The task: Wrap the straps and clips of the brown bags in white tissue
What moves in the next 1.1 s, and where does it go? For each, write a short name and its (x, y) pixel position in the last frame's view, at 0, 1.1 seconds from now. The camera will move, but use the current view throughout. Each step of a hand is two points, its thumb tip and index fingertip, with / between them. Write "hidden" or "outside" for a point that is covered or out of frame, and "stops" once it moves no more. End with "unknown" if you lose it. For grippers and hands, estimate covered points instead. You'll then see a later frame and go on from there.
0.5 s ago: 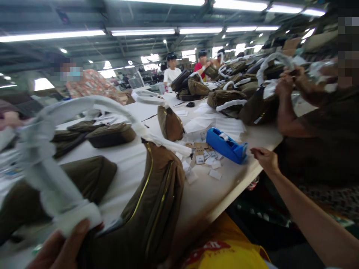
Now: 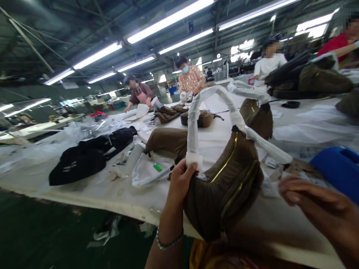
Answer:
right hand: (283, 191)/(279, 189) (197, 161)/(206, 168)

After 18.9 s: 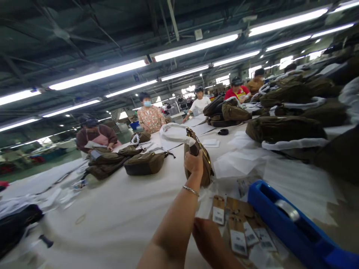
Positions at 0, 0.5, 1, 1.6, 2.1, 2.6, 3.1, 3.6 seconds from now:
brown bag with white-wrapped strap and charm: (201, 163) (173, 166) outside outside outside outside outside outside
left hand: (201, 151)/(191, 152) (153, 153)/(152, 155) outside outside outside outside outside outside
right hand: (196, 224)/(195, 233) (193, 230)/(193, 236) (193, 223)/(190, 228) (173, 235)/(177, 212) (153, 229)/(158, 213) outside/(148, 259) outside outside

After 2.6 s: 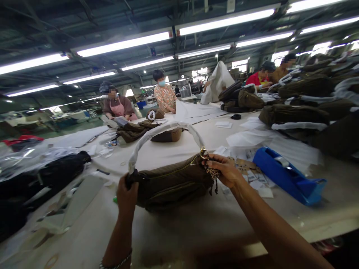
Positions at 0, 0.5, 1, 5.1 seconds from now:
left hand: (137, 180)/(131, 173) (184, 193)/(182, 186) (199, 167)/(200, 169) unknown
right hand: (208, 164)/(205, 159) (214, 170)/(208, 163) (214, 172)/(209, 168) unknown

